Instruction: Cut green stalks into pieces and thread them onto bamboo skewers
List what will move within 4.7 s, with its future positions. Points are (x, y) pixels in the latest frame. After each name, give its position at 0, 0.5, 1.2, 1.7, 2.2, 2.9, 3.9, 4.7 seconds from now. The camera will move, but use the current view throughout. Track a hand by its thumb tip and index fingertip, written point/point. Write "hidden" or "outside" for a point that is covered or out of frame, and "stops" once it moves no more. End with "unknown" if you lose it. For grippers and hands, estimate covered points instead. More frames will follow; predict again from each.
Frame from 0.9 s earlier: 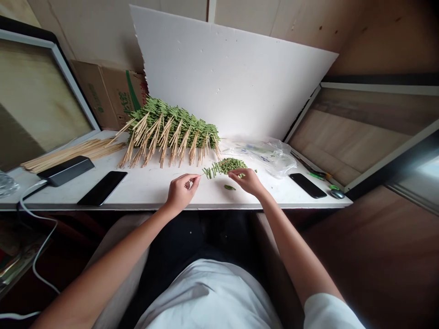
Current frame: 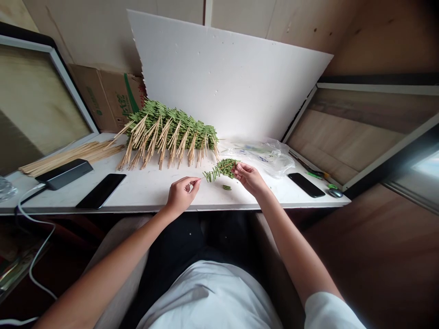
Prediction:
short green stalk piece: hidden hidden hidden hidden hidden (226, 186) (234, 166) (229, 169)
right hand: (237, 166)/(235, 167) (236, 164)/(232, 165) (233, 165)/(230, 166) (234, 163)/(232, 166) (223, 170)/(221, 172) (228, 185)/(226, 188) (237, 164)/(234, 165) (234, 165)/(232, 166)

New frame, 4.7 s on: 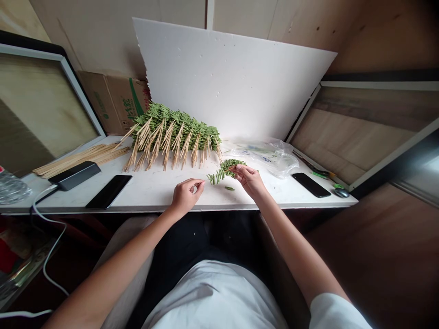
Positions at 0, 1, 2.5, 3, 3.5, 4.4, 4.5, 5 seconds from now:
short green stalk piece: (230, 187) (230, 187) (237, 169) (237, 169) (231, 169) (229, 171) (228, 171) hidden

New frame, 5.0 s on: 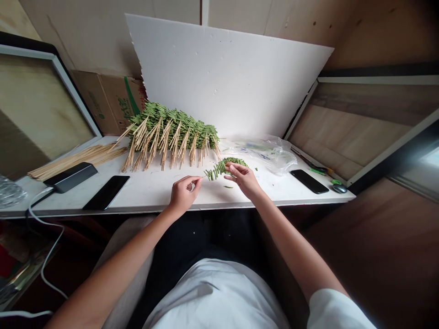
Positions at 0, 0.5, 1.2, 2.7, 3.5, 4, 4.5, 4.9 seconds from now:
short green stalk piece: (228, 187) (228, 186) (230, 169) (230, 168) (228, 167) (232, 167) (233, 169) (239, 163)
right hand: (230, 168)/(226, 166) (225, 186)/(227, 188) (236, 164)/(233, 165) (236, 165)/(233, 165) (234, 165)/(231, 166) (235, 165)/(233, 164) (233, 166)/(231, 166) (240, 162)/(239, 160)

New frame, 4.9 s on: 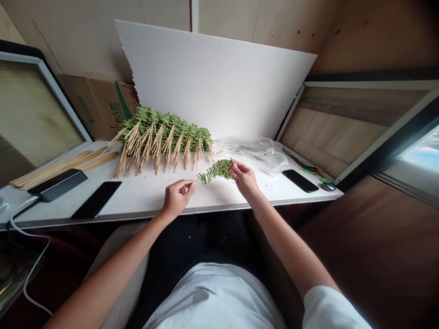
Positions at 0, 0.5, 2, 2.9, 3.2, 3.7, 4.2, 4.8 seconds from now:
right hand: (233, 164)/(232, 161) (232, 163)/(231, 165) (230, 163)/(228, 164) (226, 165)/(226, 166) (226, 165)/(225, 166) (226, 165)/(225, 167) (221, 169)/(220, 168) (221, 169)/(221, 168)

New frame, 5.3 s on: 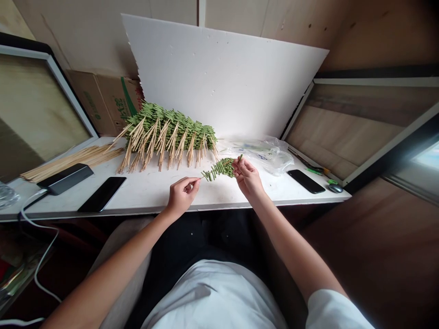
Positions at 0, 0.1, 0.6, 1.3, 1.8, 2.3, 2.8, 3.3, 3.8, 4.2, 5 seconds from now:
short green stalk piece: (240, 159) (240, 159) (236, 160) (234, 158) (234, 158) (235, 158) (235, 159) (233, 160) (232, 159) (230, 160) hidden
right hand: (240, 159)/(236, 159) (239, 160)/(235, 160) (236, 162)/(233, 163) (235, 161)/(231, 161) (234, 163)/(234, 161) (236, 161)/(233, 160) (235, 163)/(235, 162) (233, 164)/(234, 163) (233, 162)/(231, 163) (232, 163)/(230, 164) (229, 167)/(227, 166)

